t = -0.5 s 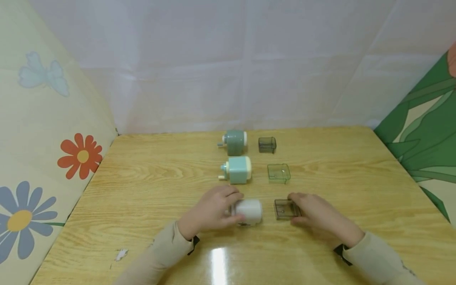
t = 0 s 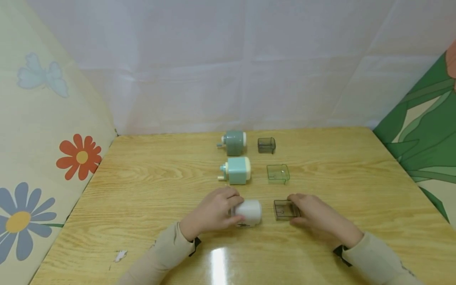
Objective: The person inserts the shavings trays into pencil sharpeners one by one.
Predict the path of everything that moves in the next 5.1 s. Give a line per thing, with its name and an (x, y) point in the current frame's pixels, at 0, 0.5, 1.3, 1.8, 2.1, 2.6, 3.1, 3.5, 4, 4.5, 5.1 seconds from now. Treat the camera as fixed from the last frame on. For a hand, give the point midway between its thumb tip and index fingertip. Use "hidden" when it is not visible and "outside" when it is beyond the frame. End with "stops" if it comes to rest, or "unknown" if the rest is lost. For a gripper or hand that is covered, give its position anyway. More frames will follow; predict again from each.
smoky gray transparent shavings tray: (286, 210) (282, 210) (280, 211) (278, 211) (275, 211) (271, 212) (268, 213) (266, 213) stops
right hand: (298, 212) (294, 213) (291, 215) (289, 216) (287, 217) (283, 217) (280, 218) (277, 219) (277, 219) (276, 220) (275, 216)

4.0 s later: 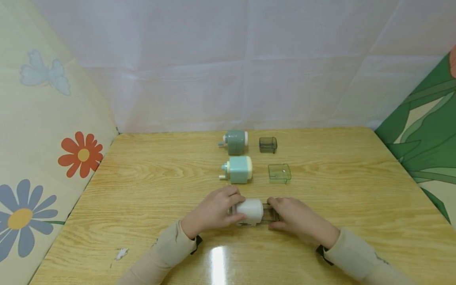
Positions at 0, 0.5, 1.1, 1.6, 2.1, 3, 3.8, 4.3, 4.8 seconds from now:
right hand: (279, 219) (278, 220) (276, 215) (279, 217) (274, 216) (271, 216) (267, 216) stops

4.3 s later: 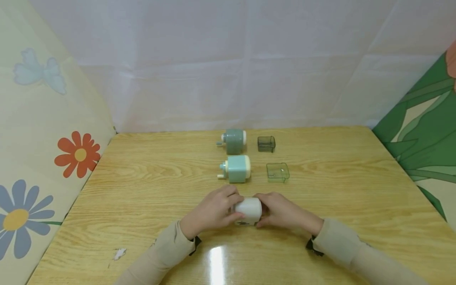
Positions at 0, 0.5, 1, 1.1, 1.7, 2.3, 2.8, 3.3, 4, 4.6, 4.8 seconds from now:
left hand: (254, 210) (254, 208) (243, 182) (240, 180) (236, 180) (235, 181) (238, 171) (244, 162) stops
right hand: (262, 215) (262, 214) (279, 201) (280, 197) (290, 179) (293, 172) (293, 171) (293, 171) (290, 171) (286, 171) (284, 171)

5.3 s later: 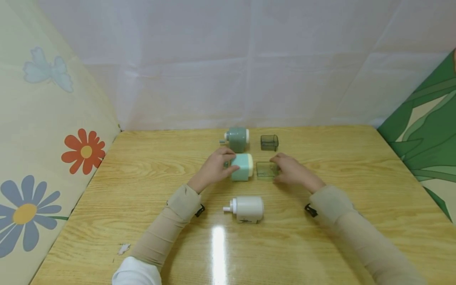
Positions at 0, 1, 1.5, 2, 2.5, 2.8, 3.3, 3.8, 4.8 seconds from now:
light green transparent shavings tray: (267, 170) (261, 170) (259, 170) (257, 170) (256, 170) (256, 171) (255, 171) (255, 171) hidden
right hand: (281, 170) (273, 169) (271, 170) (269, 170) (265, 170) (264, 171) (263, 171) (261, 171) (257, 171)

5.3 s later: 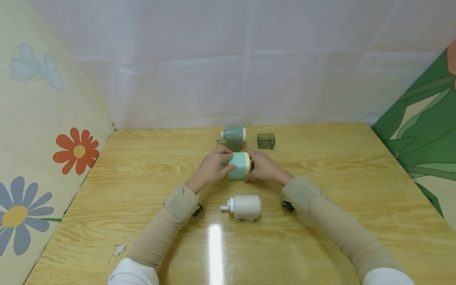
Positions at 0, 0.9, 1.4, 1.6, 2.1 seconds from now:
left hand: (245, 161) (241, 151) (236, 138) (235, 136) (233, 134)
right hand: (252, 168) (255, 166) (268, 150) (273, 143) (280, 140)

